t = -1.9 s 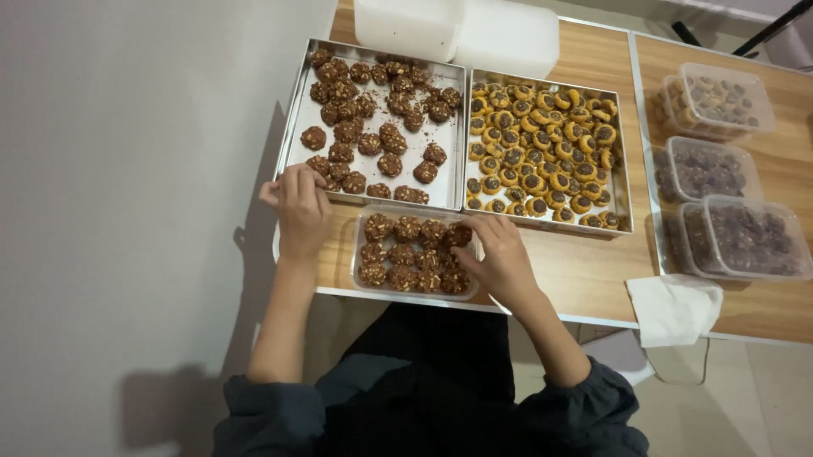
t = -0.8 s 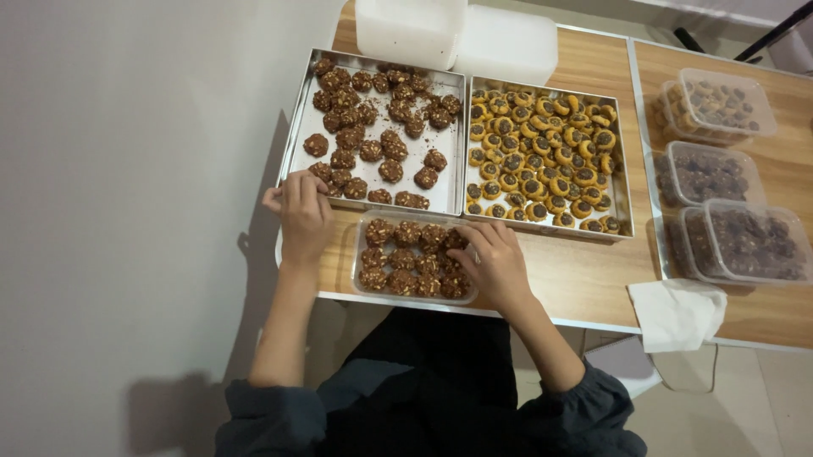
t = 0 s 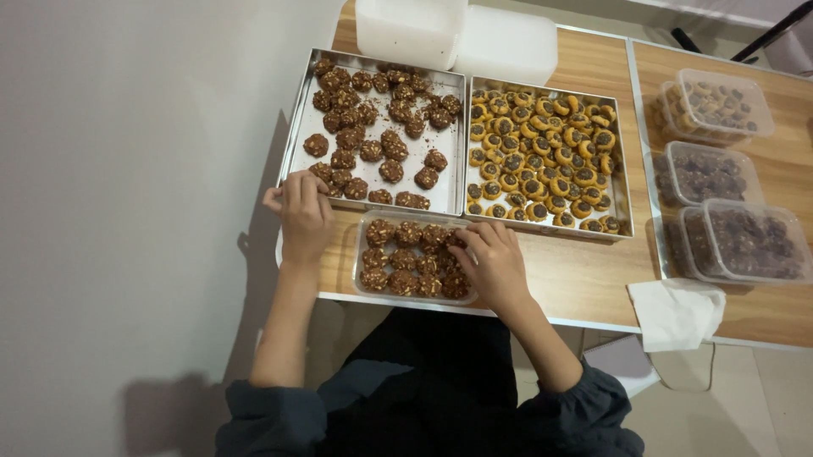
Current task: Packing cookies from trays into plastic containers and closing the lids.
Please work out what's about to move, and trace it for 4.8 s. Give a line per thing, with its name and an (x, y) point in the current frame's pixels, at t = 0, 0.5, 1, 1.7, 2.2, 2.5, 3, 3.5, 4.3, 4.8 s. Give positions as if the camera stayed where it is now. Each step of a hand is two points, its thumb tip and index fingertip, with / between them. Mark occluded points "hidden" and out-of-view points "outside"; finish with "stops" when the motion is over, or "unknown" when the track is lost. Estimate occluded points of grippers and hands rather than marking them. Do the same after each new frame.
round chocolate nut cookie: (315, 145) (315, 145) (315, 145) (315, 145) (315, 145) (315, 145) (315, 145) (319, 145) (309, 147) (372, 257)
left hand: (314, 194)/(324, 196) (314, 194)/(323, 197) (314, 194)/(324, 197) (314, 194)/(322, 193) (310, 195)/(316, 194) (304, 178)/(296, 169) (315, 162)/(309, 154) (320, 163)/(309, 151) (316, 168)/(302, 143) (372, 287)/(385, 266)
right hand: (451, 248)/(458, 234) (452, 246)/(456, 238) (456, 245)/(455, 235) (587, 216)/(605, 210) (601, 254)/(615, 248) (604, 255)/(613, 249) (612, 258)/(616, 254) stops

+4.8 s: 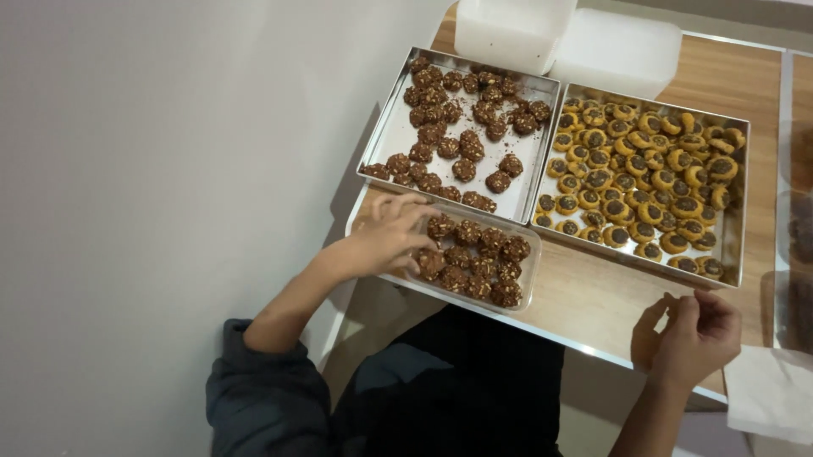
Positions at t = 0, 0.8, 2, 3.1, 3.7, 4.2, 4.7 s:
left hand: (418, 271)/(434, 255) (422, 274)/(421, 264) (426, 255)/(431, 250) (428, 261)/(429, 259) (425, 266)/(417, 266) (424, 262)/(406, 266) (423, 263)/(411, 262)

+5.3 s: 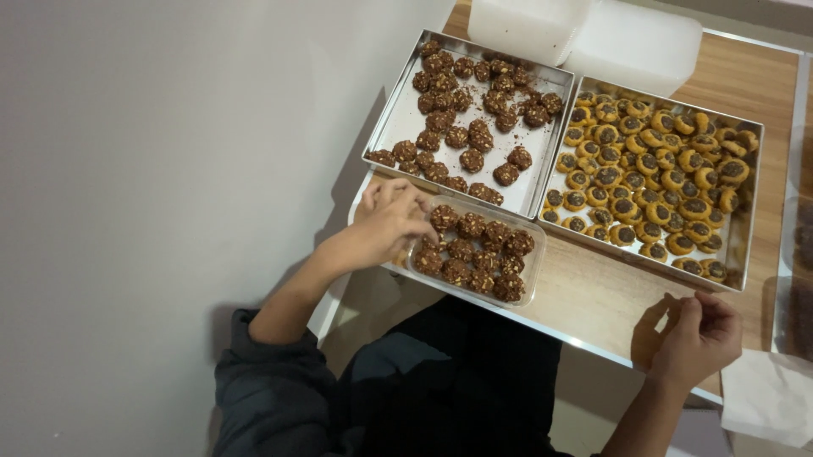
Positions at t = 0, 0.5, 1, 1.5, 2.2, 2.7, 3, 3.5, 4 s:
round chocolate nut cookie: (428, 141) (428, 141) (428, 141) (428, 141) (437, 137) (441, 232) (438, 239) stops
left hand: (421, 240)/(434, 247) (398, 234)/(431, 257) (417, 241)/(431, 244) (414, 160)/(403, 158) (407, 135)/(440, 154) (455, 252)/(439, 235) (444, 260)/(430, 231) (420, 228)/(453, 242) (427, 228)/(444, 236)

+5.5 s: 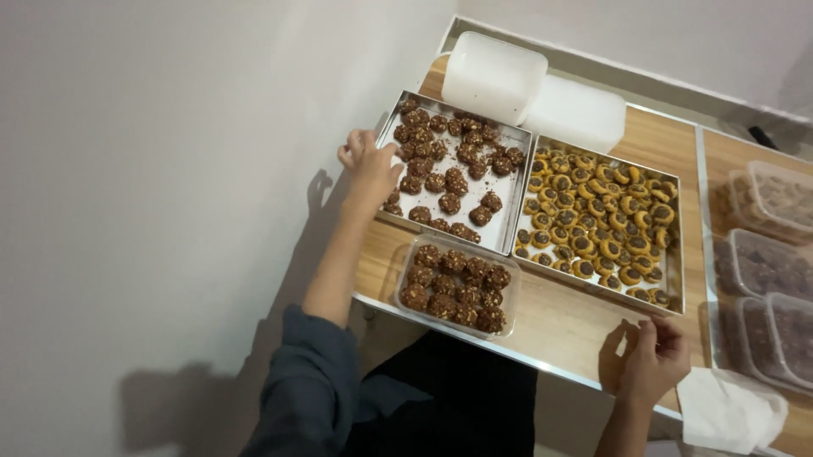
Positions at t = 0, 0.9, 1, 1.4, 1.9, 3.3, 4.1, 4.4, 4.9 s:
round chocolate nut cookie: (478, 169) (478, 169) (476, 166) (478, 162) (457, 272) (447, 283) stops
round chocolate nut cookie: (450, 203) (450, 203) (450, 203) (450, 203) (450, 203) (450, 203) (450, 203) (454, 205) (466, 212)
left hand: (405, 169)/(403, 160) (413, 160)/(413, 159) (411, 156)/(412, 156) (410, 149)/(409, 150) (419, 156)/(418, 163) (393, 153)/(397, 162) (431, 204)/(463, 206) (454, 201)/(451, 200) (462, 227)/(462, 204)
right hand: (650, 323)/(652, 321) (486, 183)/(482, 161) (484, 184)/(477, 159) (478, 180)/(482, 159) (459, 296)/(462, 268) (620, 284)/(625, 276) (628, 311)/(627, 304) stops

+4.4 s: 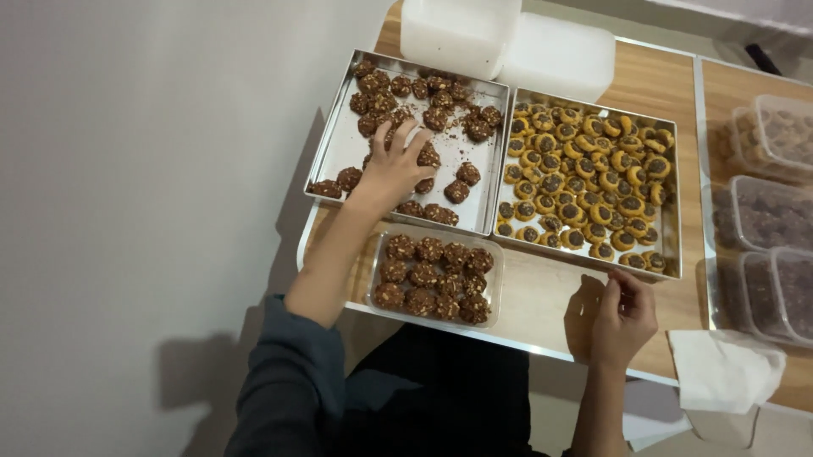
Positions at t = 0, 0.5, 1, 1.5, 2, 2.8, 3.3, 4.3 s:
round chocolate nut cookie: (424, 183) (437, 191) (454, 281) (453, 284) (450, 284) hidden hidden hidden
left hand: (423, 178)/(419, 179) (434, 209)/(431, 184) (451, 303)/(447, 272) (446, 302)/(447, 267) (442, 299)/(439, 269) (457, 319)/(485, 302) (483, 297)/(475, 294) (468, 318)/(471, 295)

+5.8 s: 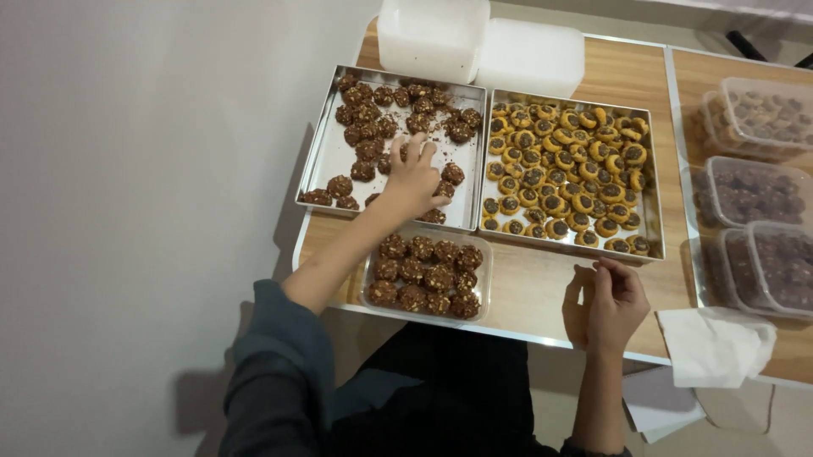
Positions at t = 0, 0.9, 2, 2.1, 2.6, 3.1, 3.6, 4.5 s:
round chocolate nut cookie: (452, 174) (455, 172) (475, 279) (475, 280) (473, 281) (473, 281) (467, 278) (467, 278)
left hand: (447, 205)/(427, 189) (452, 182)/(450, 162) (467, 292)/(470, 263) (468, 295)/(469, 263) (464, 287)/(465, 267) (469, 284)/(475, 272) (363, 259)/(362, 251) (368, 267)/(366, 259)
right hand: (601, 270)/(602, 263) (602, 270)/(603, 261) (604, 272)/(603, 265) (604, 272)/(603, 264) (604, 272)/(603, 264) (604, 272)/(603, 264) (568, 284)/(572, 274) (487, 281)/(489, 276)

